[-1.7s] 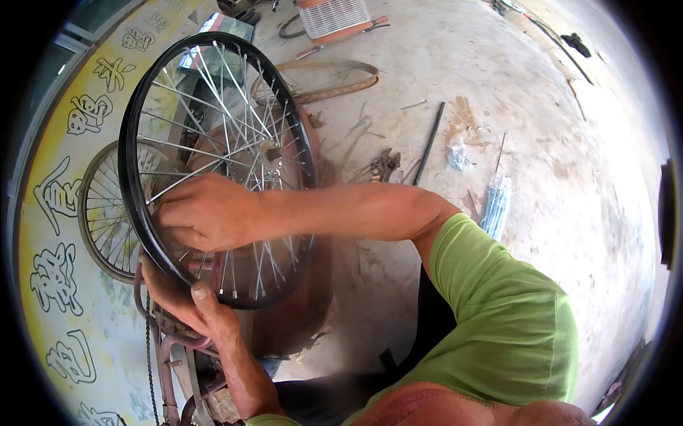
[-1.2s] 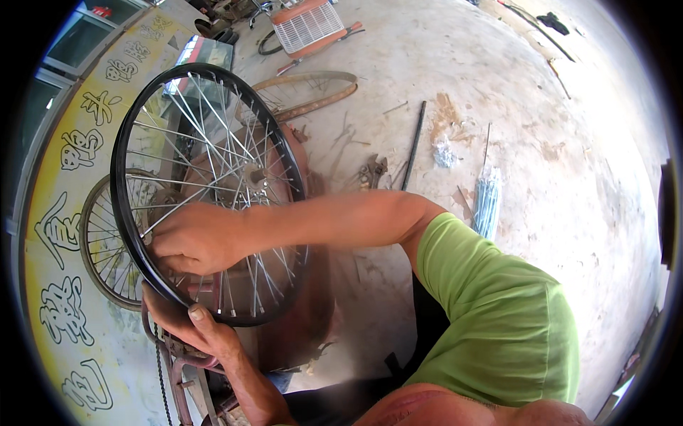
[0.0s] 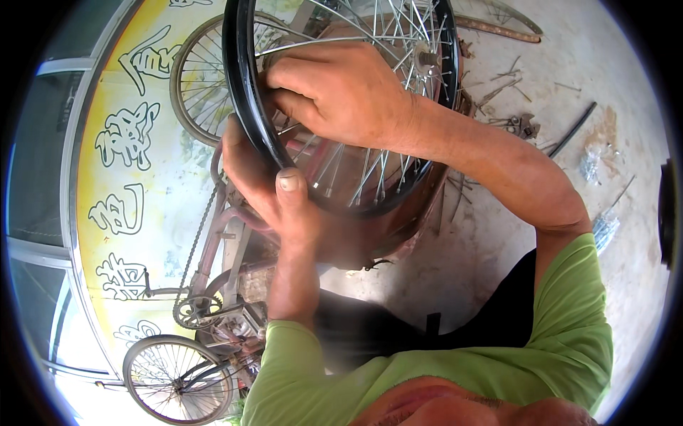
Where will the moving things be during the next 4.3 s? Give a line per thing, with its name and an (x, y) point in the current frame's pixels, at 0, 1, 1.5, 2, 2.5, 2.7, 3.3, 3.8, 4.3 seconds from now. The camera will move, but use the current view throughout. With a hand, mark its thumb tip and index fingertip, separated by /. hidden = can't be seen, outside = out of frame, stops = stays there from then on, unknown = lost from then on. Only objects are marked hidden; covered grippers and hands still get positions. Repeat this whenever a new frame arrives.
black-rimmed spoked wheel: hidden (353, 32) (343, 118) (364, 67) (351, 64) (353, 65) (354, 66) (354, 67) (336, 75)
small metal spoke wrench: hidden (262, 92) (265, 46) (251, 58) (251, 59) (250, 60) (254, 62) (253, 66) hidden
right hand: (278, 100)/(273, 86) (275, 98)/(278, 83) (279, 58)/(283, 54) (255, 69)/(253, 56) (257, 69)/(260, 63) (258, 70)/(258, 64) (261, 72)/(262, 65) (259, 74)/(261, 62) (280, 64)/(281, 56)

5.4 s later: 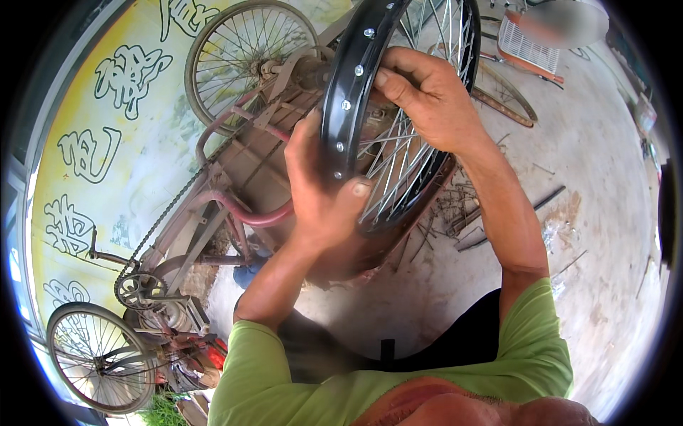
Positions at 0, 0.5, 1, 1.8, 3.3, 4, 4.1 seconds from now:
black-rimmed spoked wheel: (397, 101) (400, 101) (403, 96) (414, 114) (404, 106) (414, 107) (418, 103)
left hand: (371, 183)/(307, 112) (367, 183)/(309, 113) (366, 181)/(304, 112) (355, 184)/(294, 115) (352, 197)/(283, 142) (333, 187)/(279, 115) (355, 190)/(292, 106)
right hand: (374, 79)/(365, 73) (372, 82)/(364, 74) (370, 85)/(368, 70) (389, 30)/(375, 27) (343, 78)/(330, 68) (339, 111)/(332, 96) (339, 137)/(332, 120)

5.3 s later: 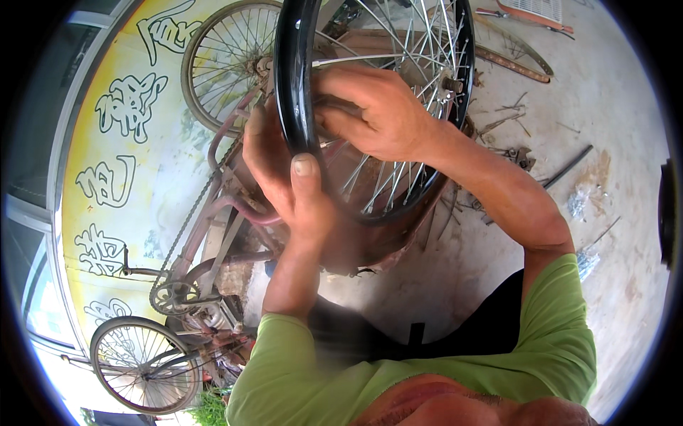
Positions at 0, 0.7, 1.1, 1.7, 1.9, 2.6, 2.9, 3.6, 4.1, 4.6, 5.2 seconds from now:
black-rimmed spoked wheel: (374, 80) (389, 74) (391, 73) (395, 72) (392, 75) (392, 76) (389, 79) (359, 82) (385, 76) (390, 79) (394, 78)
small metal spoke wrench: (322, 109) hidden hidden hidden hidden hidden hidden (358, 116) hidden hidden (299, 96)
left hand: (302, 161)/(253, 109) (304, 168)/(262, 110) (307, 170)/(262, 112) (307, 168)/(263, 112) (305, 168)/(258, 113) (319, 167)/(270, 105) (316, 172)/(266, 112) (330, 167)/(283, 112) (317, 172)/(269, 116) (308, 175)/(258, 122) (317, 176)/(264, 118)
right hand: (319, 114)/(313, 103) (314, 127)/(311, 117) (315, 134)/(309, 121) (314, 129)/(309, 119) (314, 132)/(309, 123) (318, 126)/(307, 110) (317, 132)/(307, 120) (332, 121)/(318, 108) (322, 129)/(324, 117) (314, 132)/(317, 119) (313, 98)/(310, 91)

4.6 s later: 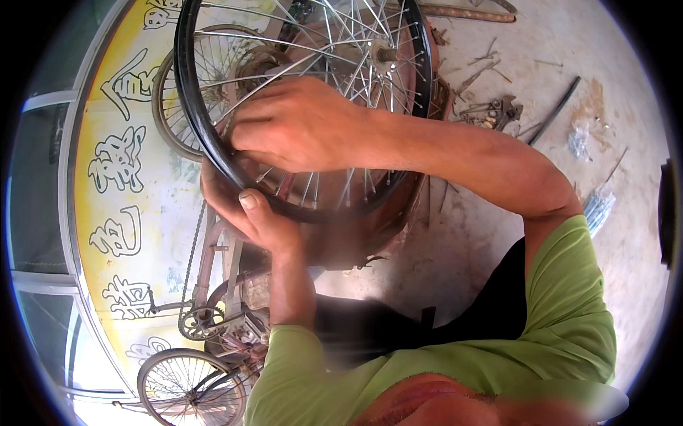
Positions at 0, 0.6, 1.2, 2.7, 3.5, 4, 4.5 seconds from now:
small metal spoke wrench: hidden (223, 129) (226, 135) (251, 65) (266, 87) (276, 18) (257, 55)
left hand: (245, 199)/(207, 159) (249, 199)/(209, 155) (247, 213)/(208, 161) (252, 195)/(206, 156) (223, 189)/(192, 151) (245, 184)/(208, 158) (231, 181)/(195, 155)
right hand: (250, 154)/(247, 143) (234, 127)/(234, 120) (242, 143)/(237, 133) (250, 72)/(249, 61) (258, 107)/(260, 94) (255, 26)/(256, 8) (254, 67)/(248, 49)

